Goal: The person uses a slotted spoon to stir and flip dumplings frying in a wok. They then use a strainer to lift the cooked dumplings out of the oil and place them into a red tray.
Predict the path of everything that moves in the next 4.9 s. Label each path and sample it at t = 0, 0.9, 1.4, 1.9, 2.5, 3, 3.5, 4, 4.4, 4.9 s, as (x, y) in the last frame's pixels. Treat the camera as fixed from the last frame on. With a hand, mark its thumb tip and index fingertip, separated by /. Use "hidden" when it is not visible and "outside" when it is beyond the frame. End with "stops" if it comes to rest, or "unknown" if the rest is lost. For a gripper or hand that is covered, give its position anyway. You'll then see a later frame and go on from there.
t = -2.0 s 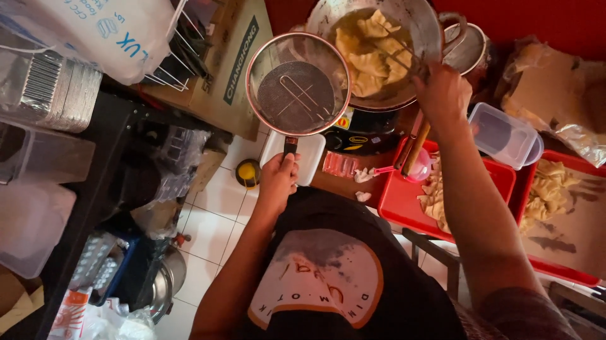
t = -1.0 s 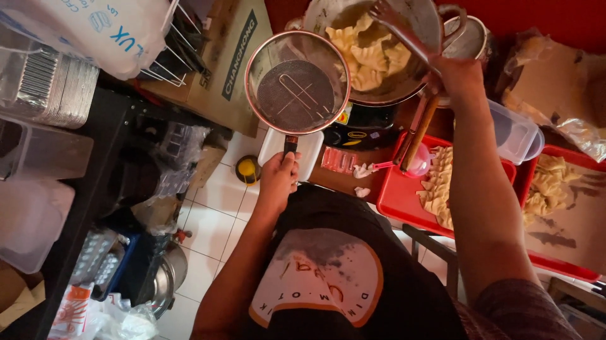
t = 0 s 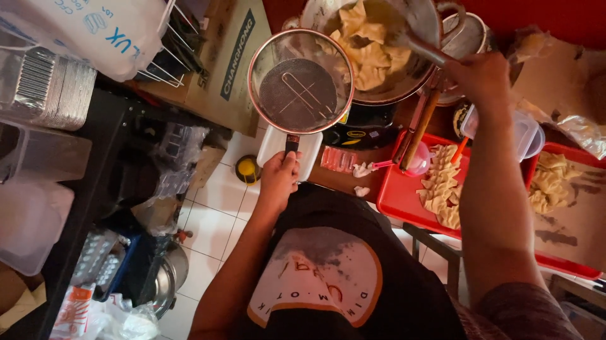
round mesh strainer: (300, 83) (300, 93) (308, 98) (309, 96) (306, 93) (311, 93) (303, 91) (307, 86) (311, 78) (311, 76)
metal slotted tongs: (432, 53) (436, 36) (431, 50) (436, 37) (430, 48) (431, 55) (420, 70) (423, 50) (433, 51) (441, 53)
left hand: (293, 152)/(303, 155) (295, 160)/(304, 164) (302, 163)/(311, 167) (303, 161)/(312, 165) (298, 160)/(308, 163) (302, 159)/(311, 163) (298, 158)/(308, 162) (300, 154)/(310, 158) (300, 148)/(310, 152) (296, 145)/(307, 150)
right hand: (452, 70)/(448, 77) (468, 40)/(480, 42) (464, 57)/(480, 78) (468, 51)/(474, 54) (442, 67)/(450, 60) (443, 73)/(452, 62) (426, 80)/(436, 64) (440, 74)/(450, 65) (449, 71)/(457, 71) (443, 73)/(455, 75)

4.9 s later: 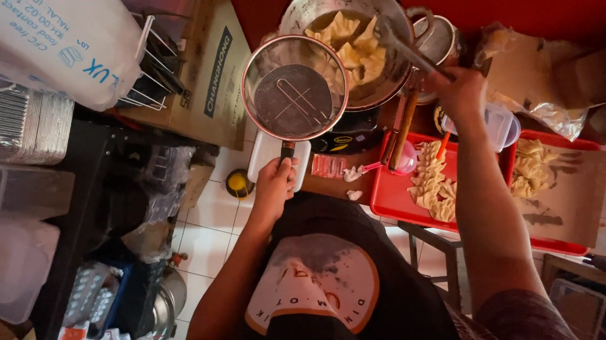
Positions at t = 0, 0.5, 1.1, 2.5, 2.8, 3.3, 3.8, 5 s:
round mesh strainer: (294, 90) (288, 91) (284, 92) (281, 92) (286, 95) (288, 94) (301, 85) (312, 78)
metal slotted tongs: (417, 57) (389, 46) (375, 39) (387, 69) (386, 80) (382, 72) (423, 82) (424, 88)
left hand: (287, 159)/(298, 162) (285, 161)/(295, 163) (283, 160)/(293, 162) (281, 161)/(291, 163) (285, 164)/(295, 166) (290, 163)/(299, 165) (294, 153)/(304, 158) (300, 145)/(309, 150)
right hand: (421, 75)/(433, 76) (408, 60)/(414, 69) (396, 56)/(402, 60) (405, 86)/(413, 79) (403, 94)/(418, 91) (398, 82)/(402, 73) (449, 92)/(451, 114) (439, 111)/(449, 104)

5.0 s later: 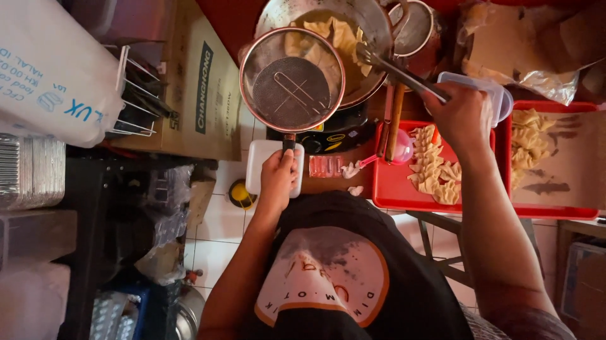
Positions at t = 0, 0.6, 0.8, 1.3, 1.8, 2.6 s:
round mesh strainer: (292, 82) (296, 81) (297, 80) (301, 79) (309, 83) (308, 83)
metal slotted tongs: (405, 76) (409, 75) (411, 70) (439, 40) (377, 82) (348, 77)
fried dumpling: (361, 55) (360, 53) (360, 47) (366, 14) (309, 84) (296, 94)
right hand: (424, 96)/(432, 88) (430, 91)/(437, 85) (437, 86)/(447, 79) (480, 73)/(479, 70) (404, 91)/(418, 76) (371, 79)/(388, 62)

